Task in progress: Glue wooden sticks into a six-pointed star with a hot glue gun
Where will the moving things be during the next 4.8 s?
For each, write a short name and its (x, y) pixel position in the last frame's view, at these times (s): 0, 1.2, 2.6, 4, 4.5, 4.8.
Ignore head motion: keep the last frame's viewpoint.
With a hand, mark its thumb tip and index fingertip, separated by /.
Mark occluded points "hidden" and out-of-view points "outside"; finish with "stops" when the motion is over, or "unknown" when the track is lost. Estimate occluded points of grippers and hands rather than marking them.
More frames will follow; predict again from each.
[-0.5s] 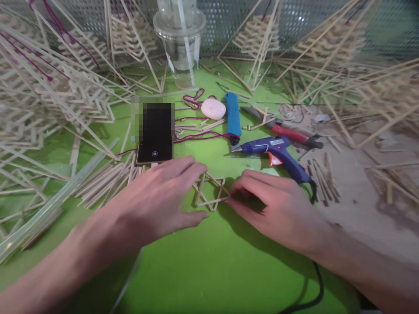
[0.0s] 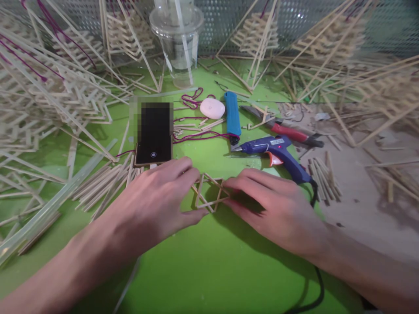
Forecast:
left hand: (203, 205)/(198, 184) (202, 200)/(202, 175) (204, 198)/(206, 171) stops
right hand: (227, 196)/(224, 191) (227, 199)/(223, 203) (224, 198)/(214, 183) stops

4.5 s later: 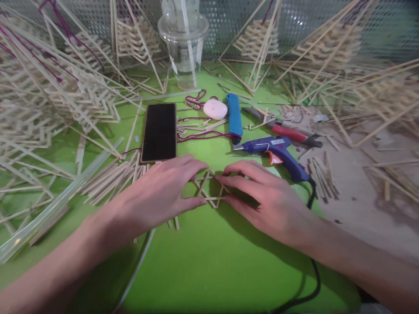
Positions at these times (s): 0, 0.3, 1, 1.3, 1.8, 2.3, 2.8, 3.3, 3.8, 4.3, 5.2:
left hand: (208, 198)/(207, 169) (207, 197)/(209, 171) (204, 198)/(208, 172) (203, 196)/(209, 170) (204, 197)/(210, 172) (209, 196)/(209, 173) (210, 196)/(209, 173) (208, 198)/(210, 172) (204, 194)/(211, 175) (205, 196)/(211, 182) (203, 197)/(211, 184)
right hand: (226, 195)/(215, 184) (226, 195)/(217, 182) (230, 193)/(216, 182) (232, 195)/(217, 182) (232, 194)/(217, 182) (233, 192)/(221, 179) (232, 193)/(221, 184) (231, 193)/(222, 182) (231, 194)/(221, 190) (231, 193)/(221, 190) (232, 193)/(218, 186)

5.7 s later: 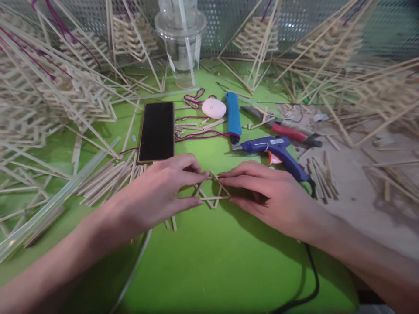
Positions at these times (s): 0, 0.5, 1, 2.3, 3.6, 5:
white charging cable: (139, 260) (139, 260) (139, 260) (139, 260) (139, 260) (124, 286)
left hand: (202, 197)/(208, 186) (194, 198)/(208, 182) (199, 200)/(206, 168) (201, 198)/(211, 172) (219, 205)/(213, 169) (155, 172)/(146, 181)
right hand: (230, 193)/(218, 183) (232, 193)/(218, 184) (234, 195)/(223, 178) (230, 192)/(219, 190) (230, 193)/(219, 186) (196, 140)/(171, 149)

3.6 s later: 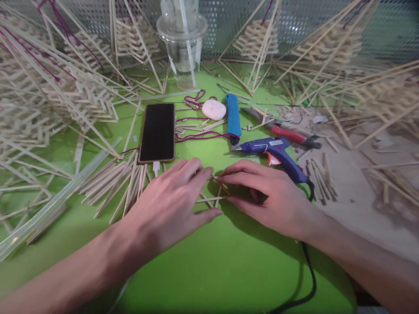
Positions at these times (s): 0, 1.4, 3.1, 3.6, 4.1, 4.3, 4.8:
black smartphone: (158, 133) (154, 134) (146, 131) (156, 130) stops
white charging cable: (123, 290) (121, 289) hidden outside outside outside hidden
left hand: (218, 206)/(212, 170) (155, 171)/(146, 181) unknown
right hand: (229, 194)/(218, 186) (195, 141)/(172, 149) (164, 148)/(124, 150) (200, 164)/(178, 161) (221, 205)/(216, 175) (220, 206)/(222, 185) (219, 194)/(222, 182)

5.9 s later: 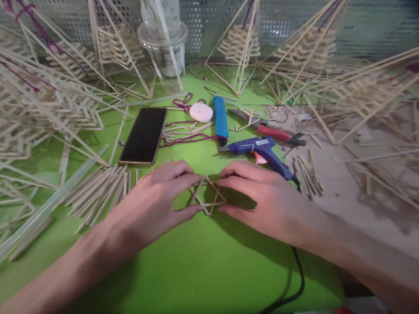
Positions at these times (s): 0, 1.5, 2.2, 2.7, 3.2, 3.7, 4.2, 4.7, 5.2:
left hand: (201, 203)/(204, 179) (199, 204)/(205, 183) (201, 205)/(206, 179) (196, 202)/(206, 175) (195, 203)/(204, 190) (197, 204)/(201, 179) (195, 214)/(208, 179) (205, 212)/(207, 186) (205, 212)/(208, 188)
right hand: (220, 203)/(214, 191) (222, 198)/(213, 181) (221, 199)/(209, 189) (223, 195)/(209, 185) (220, 197)/(211, 192) (227, 185)/(216, 184) (221, 189)/(218, 193) (221, 190)/(214, 193) (216, 197)/(217, 197)

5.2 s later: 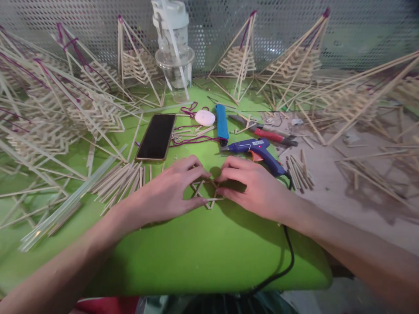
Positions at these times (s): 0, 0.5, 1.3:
right hand: (218, 189)/(219, 189) (215, 192)/(219, 188) (215, 198)/(219, 190)

